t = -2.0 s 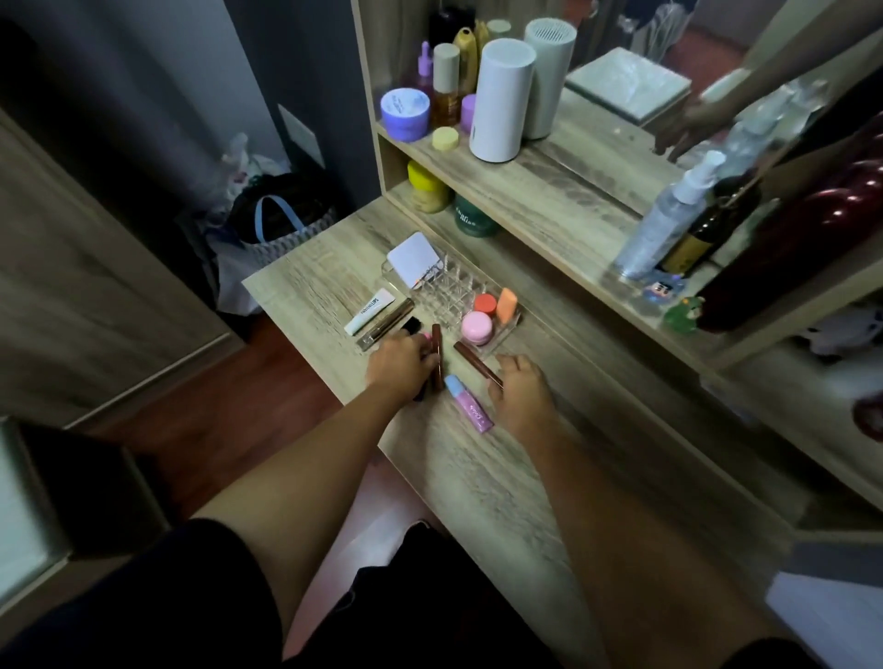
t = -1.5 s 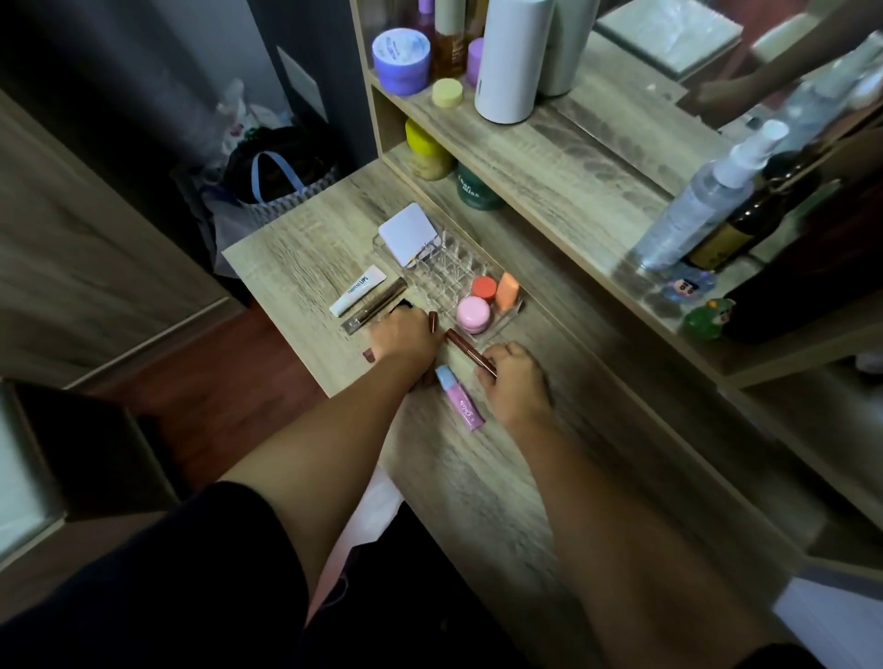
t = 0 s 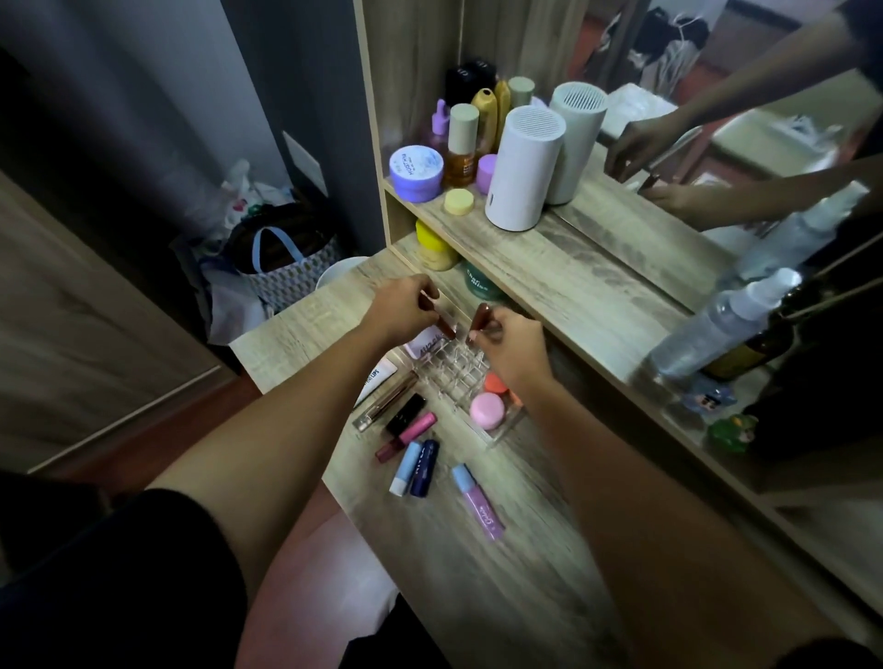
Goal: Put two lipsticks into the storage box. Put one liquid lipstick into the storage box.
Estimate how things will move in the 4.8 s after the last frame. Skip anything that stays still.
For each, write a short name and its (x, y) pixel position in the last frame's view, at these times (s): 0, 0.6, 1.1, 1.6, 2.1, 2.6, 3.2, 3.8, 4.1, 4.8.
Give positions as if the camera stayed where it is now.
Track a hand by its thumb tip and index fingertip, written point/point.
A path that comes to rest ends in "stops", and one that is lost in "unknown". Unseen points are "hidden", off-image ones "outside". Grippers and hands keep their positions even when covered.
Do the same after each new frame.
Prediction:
slim brown lipstick: (439, 316) (453, 322) (458, 323) (457, 324) (453, 328) (445, 331) stops
gold lipstick with silver top: (385, 400) (385, 400) (385, 400) (385, 400) (385, 400) (392, 397) (383, 392) (422, 345) (427, 339) (438, 334)
pink lip gloss with blue cap: (477, 501) (477, 501) (477, 501) (477, 501) (477, 501) (477, 503) (484, 433) (501, 340) (490, 336) (490, 351)
left hand: (432, 317)/(432, 303) (448, 330)/(453, 313) (454, 330)/(456, 317) (450, 329)/(455, 317) (443, 332)/(445, 313) (378, 419)/(371, 407) (373, 413)/(358, 410) (399, 349)/(404, 331) (416, 339)/(422, 317) (437, 334)/(437, 314)
right hand: (474, 338)/(477, 325) (473, 348)/(476, 338) (473, 342)/(477, 331) (470, 346)/(475, 332) (481, 346)/(493, 322) (462, 472)/(474, 452) (469, 426)/(483, 413) (488, 340)/(503, 331) (480, 335)/(492, 330) (479, 360)/(492, 353)

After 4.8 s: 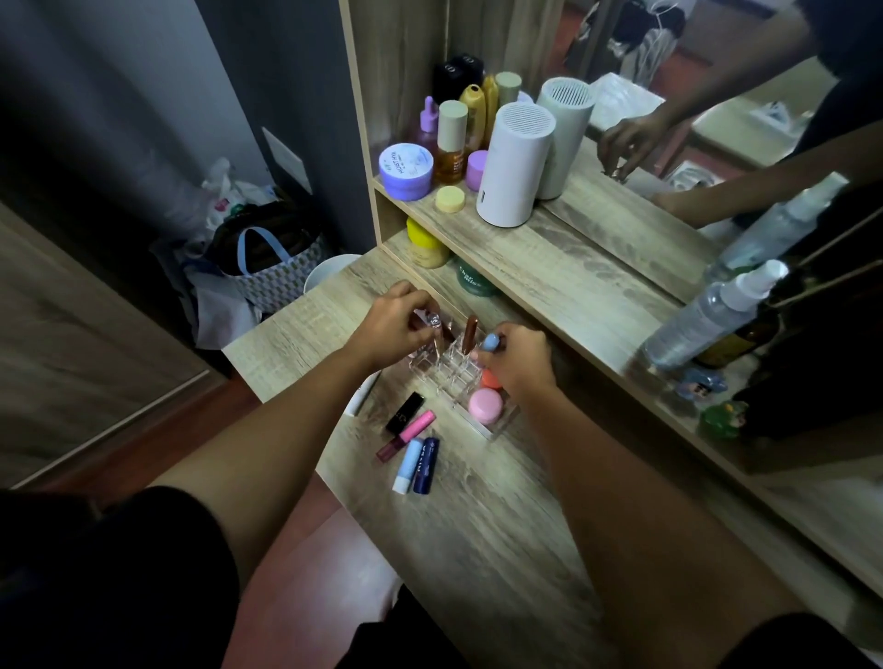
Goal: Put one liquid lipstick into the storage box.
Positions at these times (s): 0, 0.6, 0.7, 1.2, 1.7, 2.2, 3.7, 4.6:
slim brown lipstick: (446, 331) (451, 331) (450, 330) (435, 282) (394, 256) (450, 298) (451, 323) (451, 323)
left hand: (435, 332)/(433, 313) (441, 323)/(439, 311) (440, 319)/(440, 308) (402, 271)/(403, 276) (414, 281)/(417, 271) (451, 303)/(452, 293) (441, 334)/(418, 322) (437, 343)/(427, 315)
right hand: (476, 357)/(489, 349) (482, 359)/(490, 350) (484, 359)/(492, 349) (481, 361)/(493, 336) (480, 356)/(486, 338) (483, 354)/(487, 340) (484, 353)/(486, 342) (486, 359)/(501, 328)

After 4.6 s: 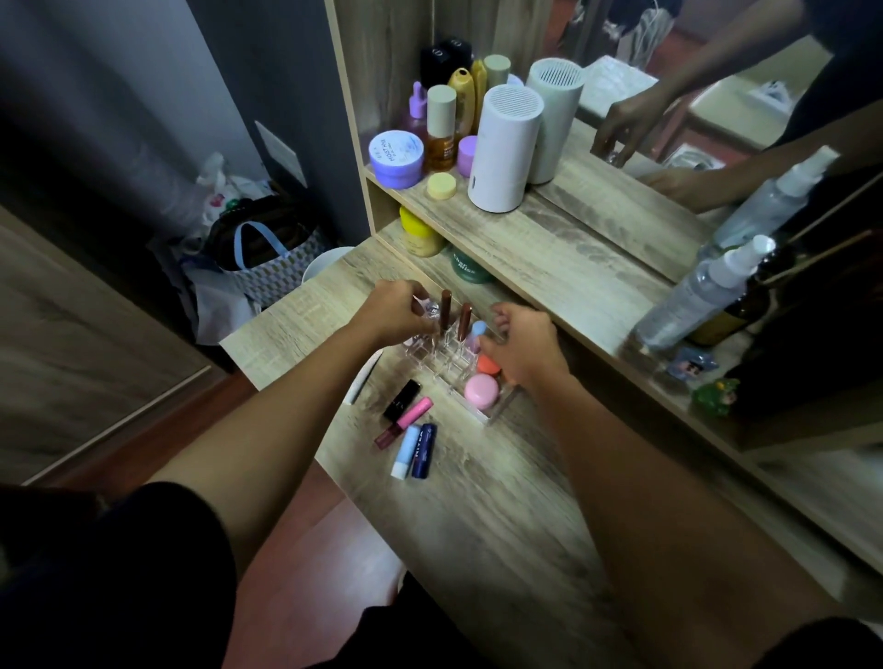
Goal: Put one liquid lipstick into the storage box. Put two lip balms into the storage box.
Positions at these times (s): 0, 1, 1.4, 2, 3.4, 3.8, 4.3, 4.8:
liquid lipstick with hot pink cap: (403, 423) (408, 417) (398, 394) (434, 348) (445, 349) (449, 337) stops
dark blue lip balm: (422, 451) (424, 450) (438, 433) (468, 349) stops
light blue lip balm: (406, 451) (406, 451) (406, 451) (406, 451) (406, 451) (406, 451) (422, 430) (442, 359)
black lipstick: (400, 400) (400, 400) (400, 400) (400, 400) (400, 400) (400, 400) (404, 390) (405, 333)
left hand: (432, 329)/(422, 301) (392, 437)/(384, 433) (378, 409)/(371, 408) (418, 348)/(420, 338) (455, 325)/(449, 319) (391, 389)/(391, 379) (395, 406)/(390, 396) (411, 346)/(399, 329)
right hand: (481, 343)/(495, 312) (422, 434)/(437, 431) (439, 419)/(443, 408) (464, 363)/(472, 341) (463, 361)/(472, 341) (426, 426)/(436, 421) (413, 434)/(422, 424) (432, 368)/(441, 352)

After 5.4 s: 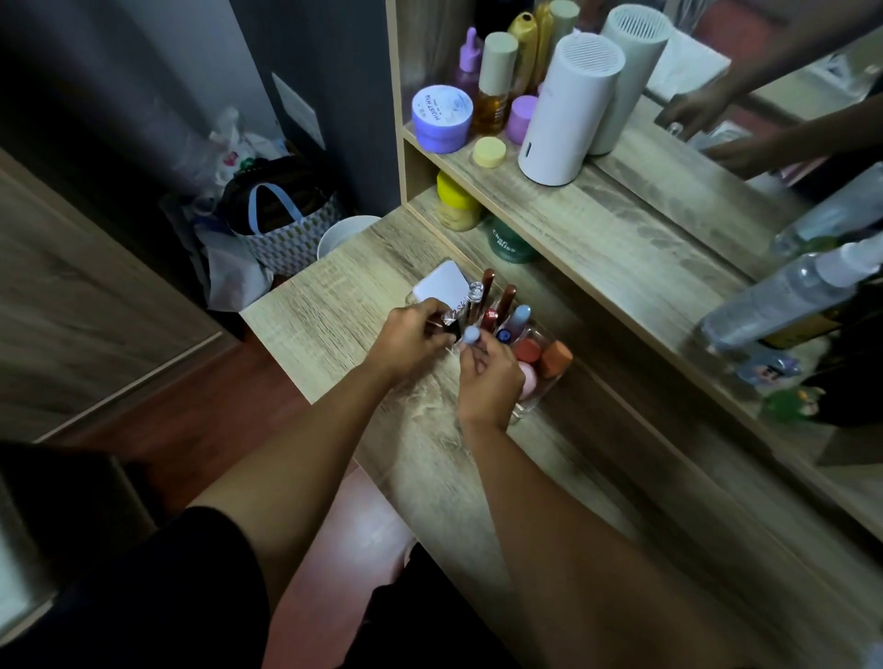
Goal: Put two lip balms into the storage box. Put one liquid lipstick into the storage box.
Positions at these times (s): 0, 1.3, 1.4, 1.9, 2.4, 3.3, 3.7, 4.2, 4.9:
white squeeze tube: hidden hidden hidden (392, 347) (408, 348) (479, 353) (476, 355) (484, 355) (485, 351)
left hand: (449, 338)/(445, 314) (450, 338)/(454, 307) (442, 336)/(447, 302) (398, 362)/(378, 357) (414, 353)/(406, 350) (476, 359)/(484, 343) (474, 352)/(487, 337) (487, 342)/(499, 336) (478, 342)/(498, 325)
right hand: (465, 350)/(475, 330) (468, 350)/(474, 342) (470, 352)/(478, 342) (427, 433)/(439, 388) (440, 446)/(455, 397) (445, 450)/(457, 400) (444, 450)/(456, 401) (444, 449)/(458, 401) (442, 444)/(455, 403)

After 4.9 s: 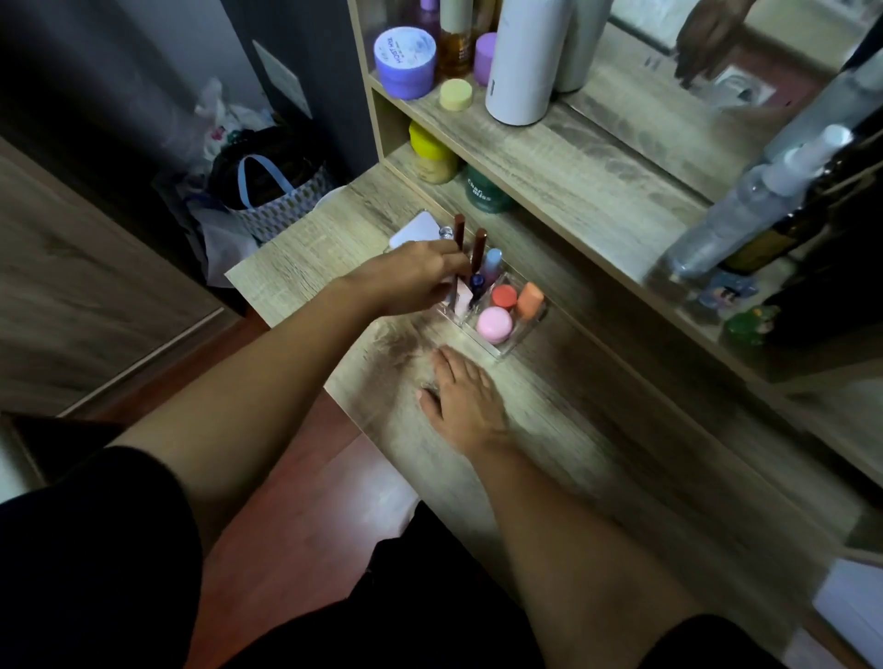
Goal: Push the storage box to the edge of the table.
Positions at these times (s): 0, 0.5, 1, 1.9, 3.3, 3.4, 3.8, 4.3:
white squeeze tube: (462, 298) (715, 503) stops
clear plastic storage box: (465, 284) (465, 284) (461, 281) (512, 332) (701, 476) (703, 475) stops
left hand: (448, 283)/(467, 267) (373, 267)/(365, 248) (387, 277)/(391, 245) (431, 311)/(441, 285) (620, 455)/(614, 416) (626, 456)/(616, 415) (636, 465)/(620, 418) (634, 462)/(621, 418)
right hand: (421, 387)/(434, 350) (463, 365)/(516, 361) (465, 342)/(537, 321) (524, 398)/(597, 375) (712, 542)/(794, 524) (714, 538)/(794, 521) (716, 531)/(781, 517) (714, 532)/(783, 516)

